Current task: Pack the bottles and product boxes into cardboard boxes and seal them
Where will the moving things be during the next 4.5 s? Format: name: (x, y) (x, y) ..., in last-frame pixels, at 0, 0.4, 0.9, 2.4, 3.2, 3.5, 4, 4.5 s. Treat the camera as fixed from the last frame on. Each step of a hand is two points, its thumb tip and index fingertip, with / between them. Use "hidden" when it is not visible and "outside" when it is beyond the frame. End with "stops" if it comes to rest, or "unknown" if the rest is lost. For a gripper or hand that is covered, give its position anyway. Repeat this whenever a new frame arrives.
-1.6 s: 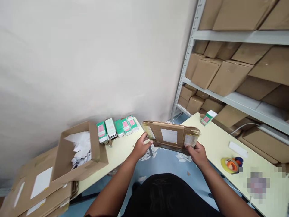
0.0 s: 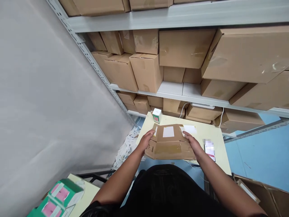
brown cardboard box with white labels: (170, 142) (169, 139) (168, 136) (165, 133) (163, 136) (163, 134) (164, 134) (166, 135)
left hand: (154, 133)/(156, 132) (155, 135)/(156, 134) (158, 139)/(162, 139) (149, 130)/(153, 129) (153, 133)/(153, 129) (151, 129)/(154, 129) (154, 132)/(155, 129) (156, 132)/(154, 125)
right hand: (183, 137)/(182, 132) (183, 135)/(182, 134) (182, 132)/(177, 133) (181, 137)/(179, 136) (177, 140)/(177, 138) (176, 148)/(177, 139) (184, 142)/(184, 139) (183, 137)/(180, 138)

